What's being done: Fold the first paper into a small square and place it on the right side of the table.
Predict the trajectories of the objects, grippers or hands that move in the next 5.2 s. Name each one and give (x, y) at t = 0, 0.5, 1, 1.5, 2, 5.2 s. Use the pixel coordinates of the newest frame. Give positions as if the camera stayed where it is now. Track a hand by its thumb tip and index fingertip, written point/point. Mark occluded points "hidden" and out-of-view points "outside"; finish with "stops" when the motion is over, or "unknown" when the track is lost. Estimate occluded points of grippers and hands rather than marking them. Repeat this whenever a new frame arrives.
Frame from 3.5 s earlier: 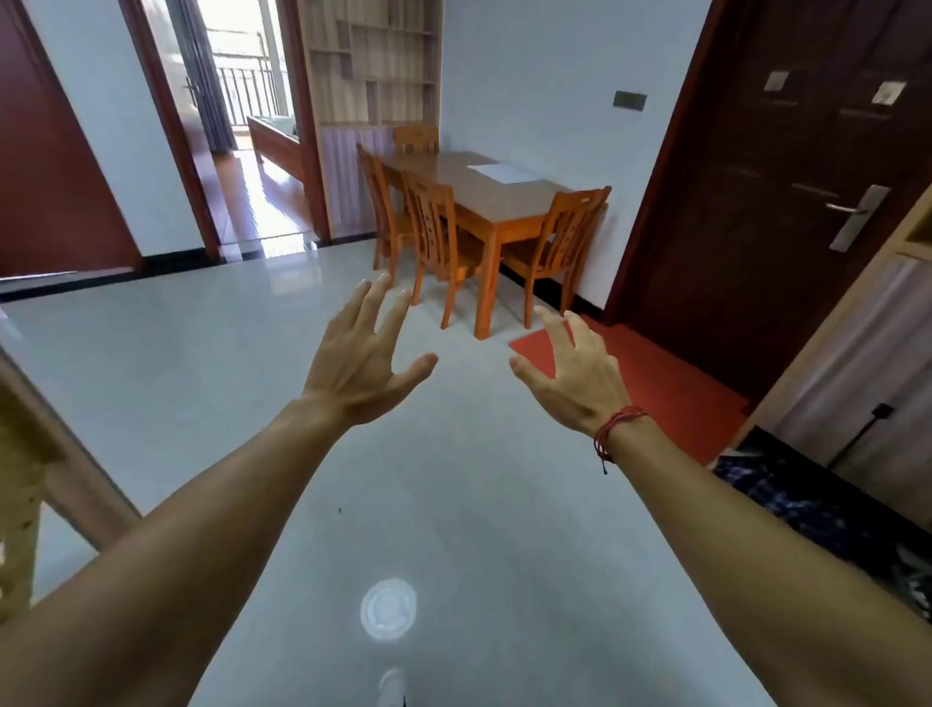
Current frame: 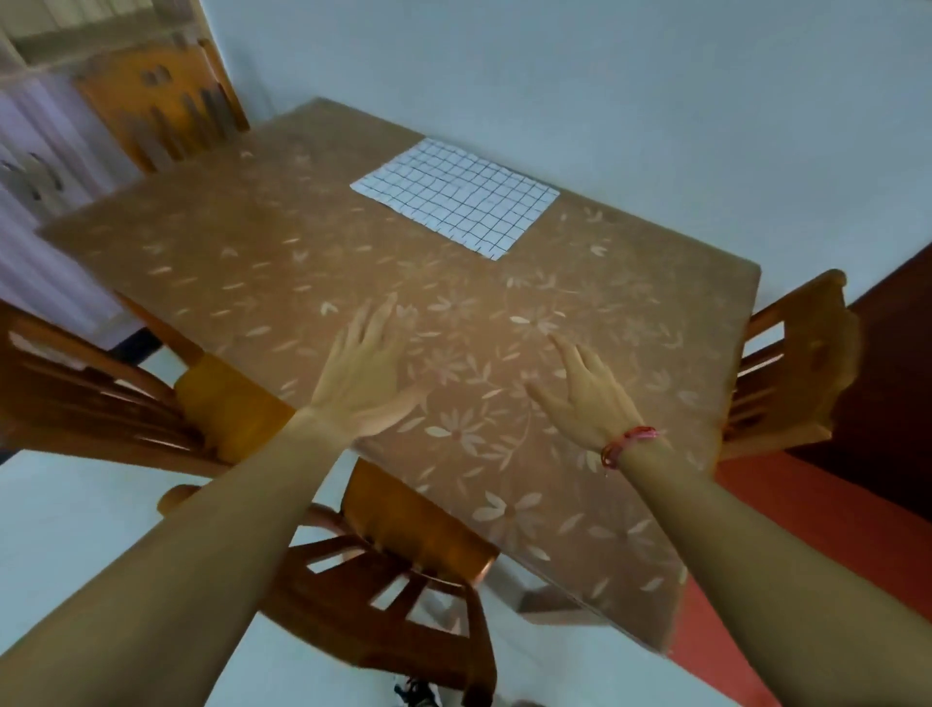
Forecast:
white grid-patterned paper sheet: (456, 195) (456, 195) (456, 195) (456, 195) (465, 203) (482, 417)

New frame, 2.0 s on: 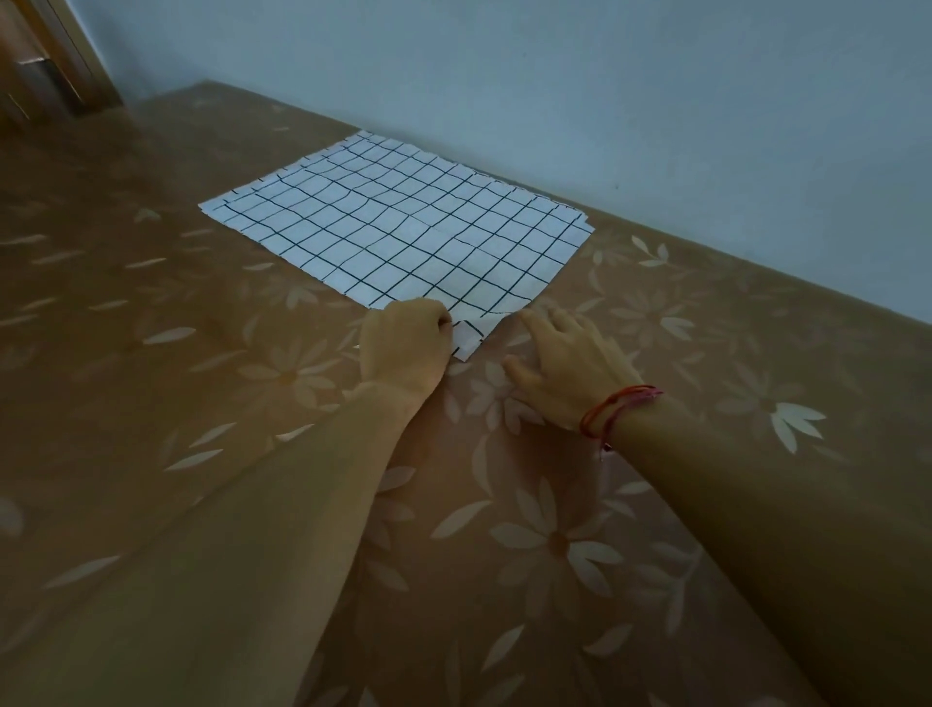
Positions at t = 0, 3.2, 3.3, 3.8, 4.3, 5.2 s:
white grid-patterned paper sheet: (400, 230) outside outside outside stops
left hand: (437, 312)/(447, 320) outside outside unknown
right hand: (510, 353)/(519, 313) outside/(656, 706) outside unknown

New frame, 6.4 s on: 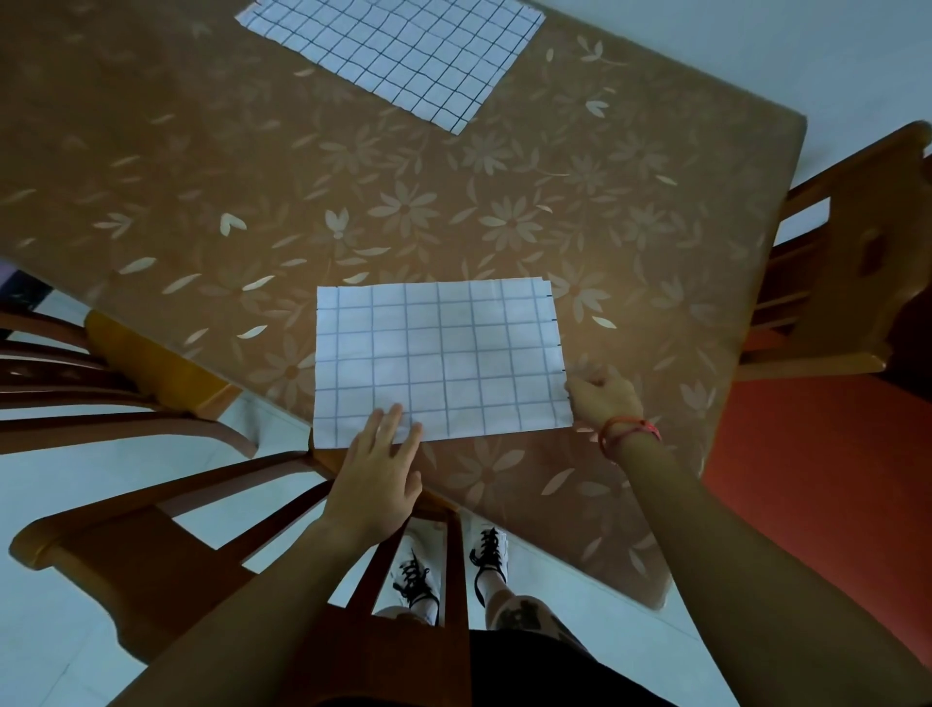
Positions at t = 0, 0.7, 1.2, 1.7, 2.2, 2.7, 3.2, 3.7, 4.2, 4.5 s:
white grid-patterned paper sheet: (440, 360) (444, 351) (502, 324) (496, 326) (514, 364) (492, 384) (490, 337) (481, 336) stops
left hand: (418, 471)/(417, 421) (415, 466)/(414, 417) (449, 413)/(444, 364) (507, 403)/(490, 358) (457, 428)/(496, 390) (417, 431)/(426, 416) (408, 383)/(403, 393) (408, 385)/(405, 382) (403, 374)/(394, 374) (420, 360)/(414, 330)
right hand: (567, 381)/(575, 386) (549, 365)/(561, 365) (599, 379)/(611, 379) (579, 376)/(594, 378) (622, 431)/(608, 419) (642, 449)/(644, 432) (558, 341)/(562, 335) (544, 330)/(548, 322) (542, 335)/(547, 318) (542, 328)/(542, 308)

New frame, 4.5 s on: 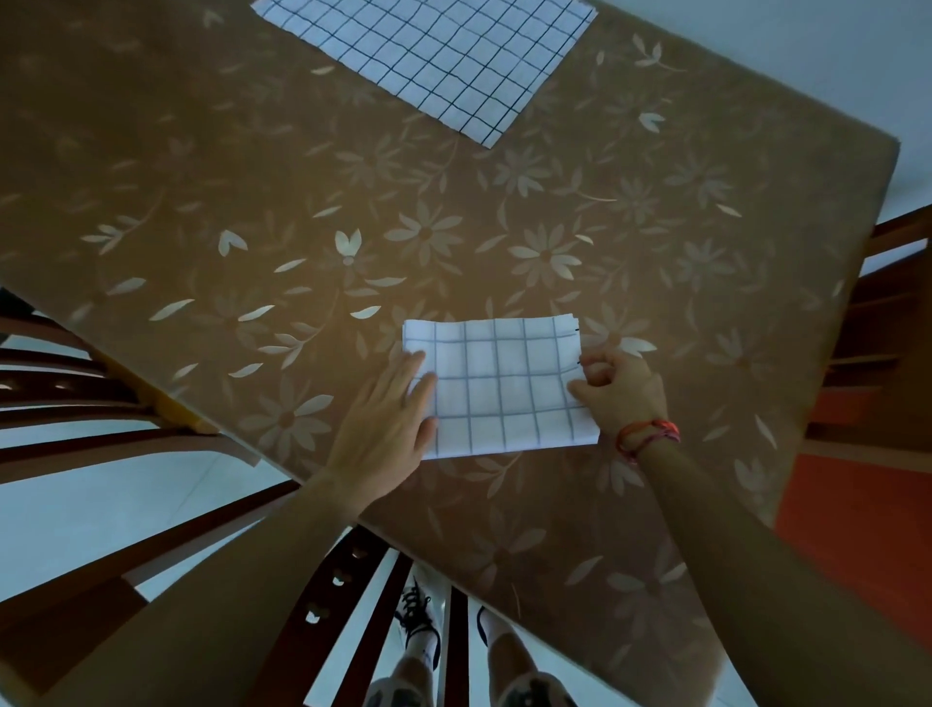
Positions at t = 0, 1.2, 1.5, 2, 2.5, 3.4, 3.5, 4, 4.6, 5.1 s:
white grid-patterned paper sheet: (498, 386) (497, 387) (497, 387) (497, 387) (497, 387) (532, 369) (535, 376) (516, 422) (493, 433) (492, 409)
left hand: (431, 416)/(426, 380) (431, 415)/(410, 355) (431, 416)/(409, 358) (443, 452)/(447, 444) (440, 454)/(448, 441) (501, 475)/(491, 425) (506, 470)/(496, 426) (447, 476)/(464, 453) (418, 484)/(425, 467) (424, 420)/(416, 423)
right hand: (575, 386)/(577, 361) (512, 485)/(553, 429) (540, 476)/(578, 425) (595, 388)/(591, 394) (591, 382)/(597, 395) (585, 414)/(586, 410) (573, 434)/(575, 430) (593, 516)/(602, 477) (567, 493)/(557, 475) (554, 414)/(561, 422)

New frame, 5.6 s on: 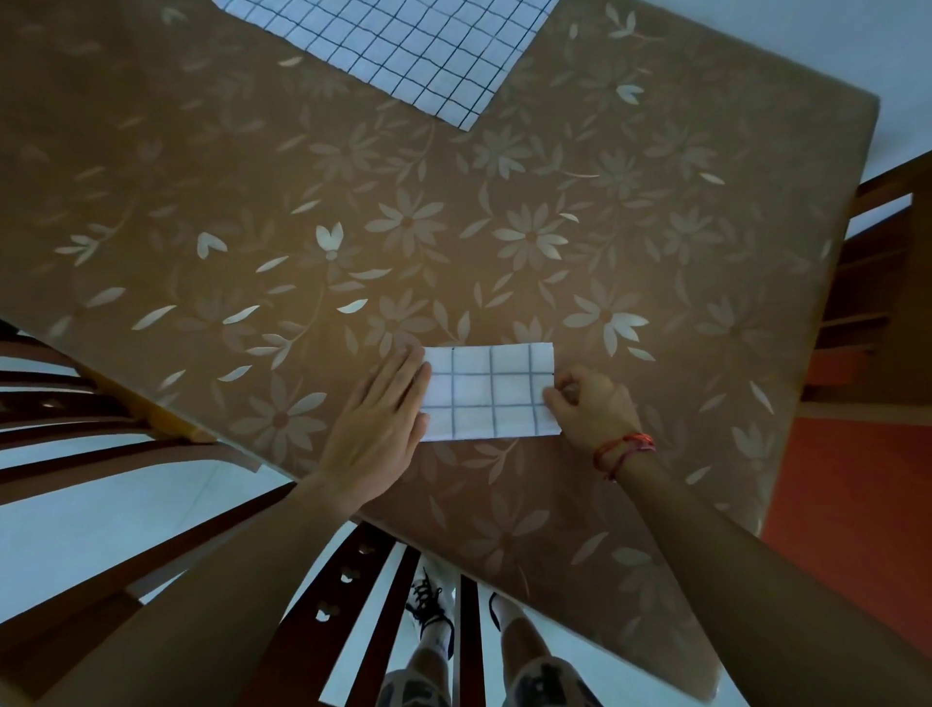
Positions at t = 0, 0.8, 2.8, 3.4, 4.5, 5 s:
white grid-patterned paper sheet: (489, 391) (500, 384) (488, 400) (517, 434) stops
left hand: (422, 409)/(418, 364) (422, 410)/(415, 362) (427, 409)/(421, 354) (470, 482)/(473, 432) (461, 436)/(456, 443) (458, 440)/(462, 418)
right hand: (549, 387)/(552, 390) (429, 407)/(445, 355) (526, 369)/(535, 366) (548, 456)/(561, 419) (542, 434)/(550, 447) (539, 424)/(549, 415)

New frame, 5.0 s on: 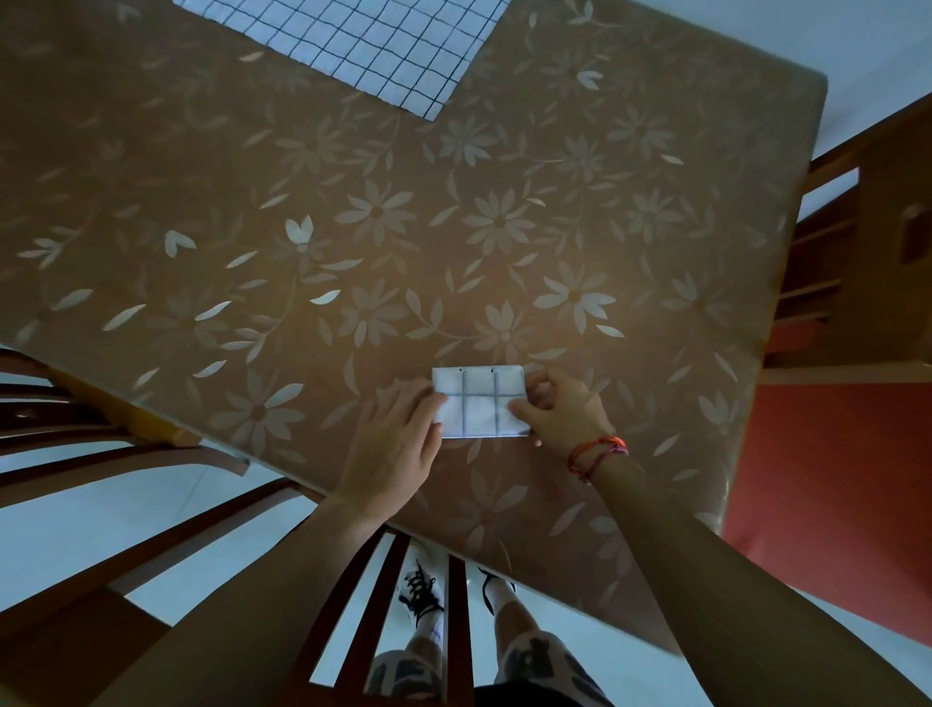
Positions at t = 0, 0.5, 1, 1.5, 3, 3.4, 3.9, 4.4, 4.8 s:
white grid-patterned paper sheet: (481, 402) (472, 392) (472, 392) (472, 392) (693, 317) (647, 276) (624, 268) (634, 272) (632, 275)
left hand: (435, 421)/(438, 400) (436, 412)/(438, 375) (437, 416)/(437, 378) (440, 417)/(444, 367) (607, 299)/(619, 276) (586, 268)/(586, 254) (572, 260)/(579, 248) (590, 257)/(594, 247) (596, 256)/(601, 243)
right hand: (513, 402)/(522, 393) (521, 397)/(521, 385) (462, 405)/(477, 355) (494, 413)/(510, 359) (714, 340)/(712, 343) (664, 301)/(678, 303) (648, 286)/(655, 288) (662, 285)/(663, 288) (674, 277)/(682, 263)

